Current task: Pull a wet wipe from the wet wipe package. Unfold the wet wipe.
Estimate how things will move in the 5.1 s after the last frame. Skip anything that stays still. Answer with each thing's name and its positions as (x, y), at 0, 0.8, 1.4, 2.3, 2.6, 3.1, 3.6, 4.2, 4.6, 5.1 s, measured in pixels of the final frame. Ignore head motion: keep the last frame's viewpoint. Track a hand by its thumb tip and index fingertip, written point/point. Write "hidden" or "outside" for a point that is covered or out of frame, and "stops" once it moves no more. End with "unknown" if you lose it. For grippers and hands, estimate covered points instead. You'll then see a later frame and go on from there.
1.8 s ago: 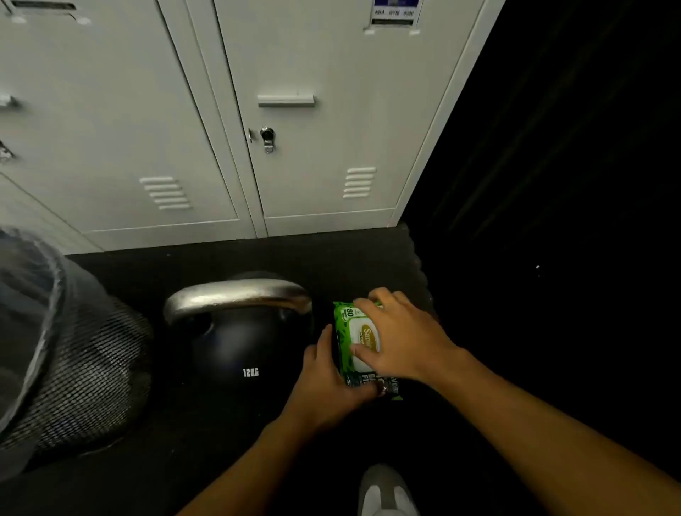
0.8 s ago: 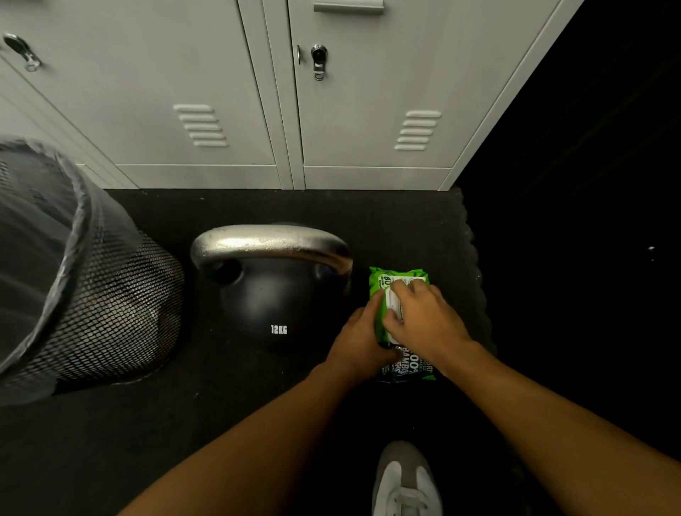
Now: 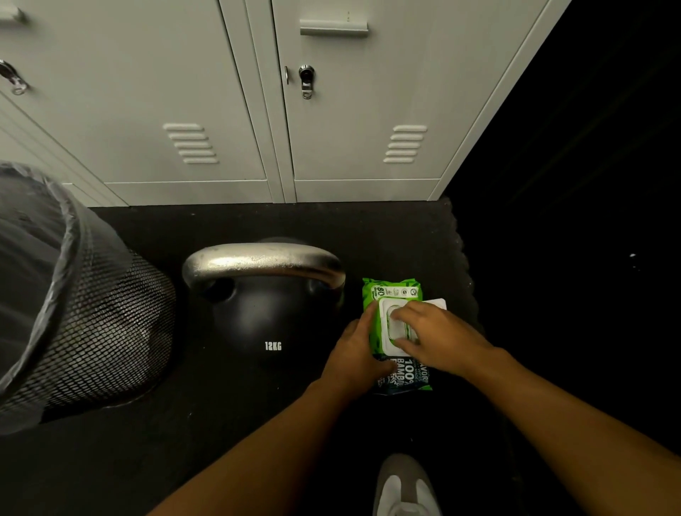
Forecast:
white wet wipe: hidden hidden hidden (409, 229) (411, 115) hidden hidden hidden hidden hidden
left hand: (396, 366)/(373, 298) (395, 366)/(374, 297) (396, 366)/(374, 299) (405, 243)/(399, 228) (381, 121)/(378, 109) unknown
right hand: (394, 339)/(390, 314) (397, 287)/(401, 288) (393, 326)/(394, 319) (432, 227)/(424, 211) (468, 76)/(449, 89) unknown

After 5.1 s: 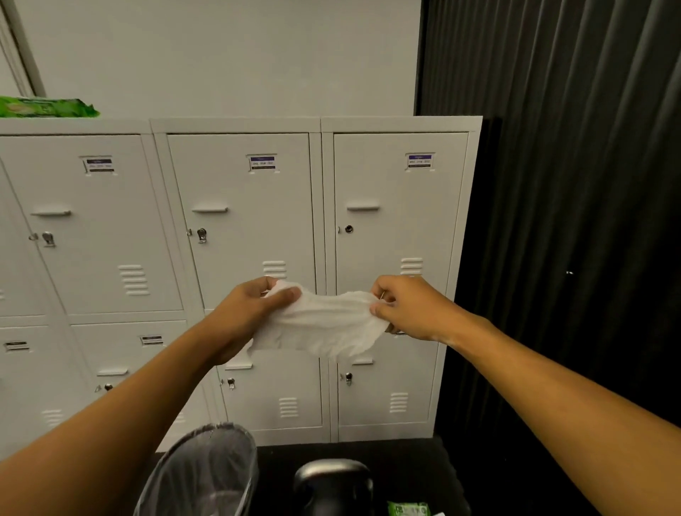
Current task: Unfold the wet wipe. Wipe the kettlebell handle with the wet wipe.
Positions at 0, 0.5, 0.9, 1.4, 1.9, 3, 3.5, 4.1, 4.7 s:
white wet wipe: (319, 322) (312, 358) (285, 386) (285, 422) (279, 437) (306, 475) (312, 474) (308, 478) (307, 479)
left hand: (298, 289)/(296, 299) (285, 329)/(288, 333) (266, 355)/(272, 357) (258, 414)/(276, 396) (265, 417)/(276, 417) (295, 470)/(291, 461) (316, 483)/(313, 453) (315, 485)/(313, 473) (315, 483)/(314, 471)
right hand: (375, 306)/(373, 307) (359, 335)/(364, 340) (345, 382)/(349, 377) (326, 452)/(333, 423) outside/(325, 500) outside/(320, 494) outside/(319, 482) outside/(322, 476) outside/(320, 474)

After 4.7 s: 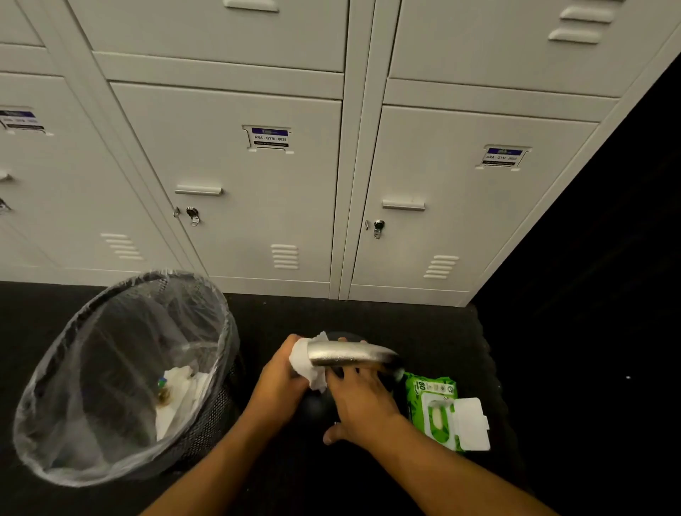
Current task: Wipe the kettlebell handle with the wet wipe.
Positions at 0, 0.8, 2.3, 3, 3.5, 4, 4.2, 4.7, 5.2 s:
white wet wipe: (308, 361) (306, 357) (325, 351) (339, 358) (338, 353) (343, 359) (335, 365) (341, 359) (353, 358)
left hand: (319, 367)/(319, 352) (325, 366)/(321, 349) (333, 355)/(327, 347) (352, 370)/(339, 353) (350, 363)/(340, 343) (346, 374)/(334, 340) (350, 382)/(349, 347) (343, 374)/(340, 348) (354, 373)/(355, 353)
right hand: (327, 434)/(326, 347) (326, 440)/(324, 360) (324, 435)/(323, 351) (321, 434)/(327, 345) (323, 423)/(324, 339) (322, 416)/(322, 342) (328, 422)/(321, 342) (327, 434)/(319, 347) (326, 427)/(321, 352)

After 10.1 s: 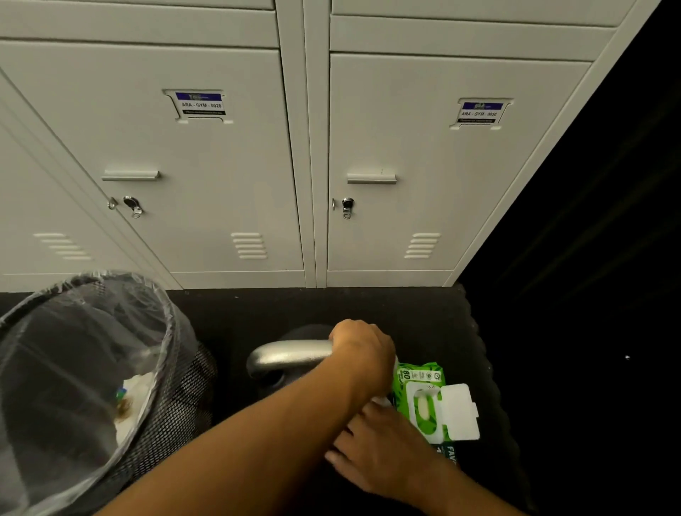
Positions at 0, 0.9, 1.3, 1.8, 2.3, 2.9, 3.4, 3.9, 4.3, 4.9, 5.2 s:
white wet wipe: hidden (326, 372) (339, 372) hidden hidden (368, 396) (342, 339) (341, 336) (341, 333) (343, 348) (346, 347)
left hand: (378, 387)/(367, 357) (377, 372)/(373, 358) (374, 366)/(374, 349) (386, 358)/(381, 344) (379, 363)/(379, 347) (377, 373)/(376, 351) (371, 373)/(375, 351) (370, 379)/(378, 357) (367, 378)/(370, 356) (371, 375)/(371, 353) (364, 369)/(376, 352)
right hand: (327, 466)/(331, 443) (351, 409)/(359, 364) (368, 399)/(359, 386) (360, 395)/(360, 369) (364, 409)/(356, 376) (353, 427)/(352, 373) (357, 423)/(352, 380) (350, 430)/(344, 381) (348, 426)/(347, 375) (367, 409)/(355, 373) (359, 408)/(353, 371)

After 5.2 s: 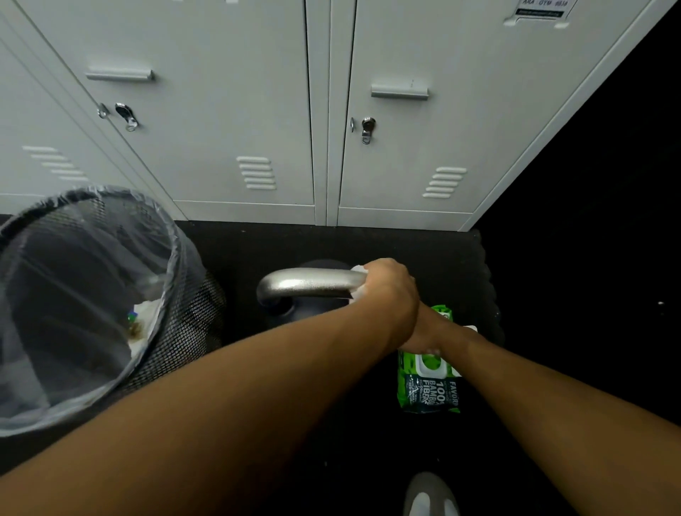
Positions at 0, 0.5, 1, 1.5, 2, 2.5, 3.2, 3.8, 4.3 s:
white wet wipe: (359, 283) (388, 288) (319, 351) (345, 332) (340, 312) (357, 321) (349, 310) (333, 319) (304, 313)
left hand: (376, 304)/(388, 289) (384, 260)/(397, 257) (263, 368)/(312, 344) (328, 322)/(358, 302) (326, 305)/(350, 285) (351, 322)/(374, 329) (342, 307)/(362, 292) (328, 313)/(341, 291) (295, 313)/(302, 288)
right hand: (368, 341)/(363, 307) (355, 364)/(361, 311) (360, 356)/(363, 296) (361, 351)/(362, 294) (363, 352)/(363, 294) (362, 349)/(358, 300) (369, 346)/(364, 310) (369, 348)/(366, 299) (358, 356)/(360, 293)

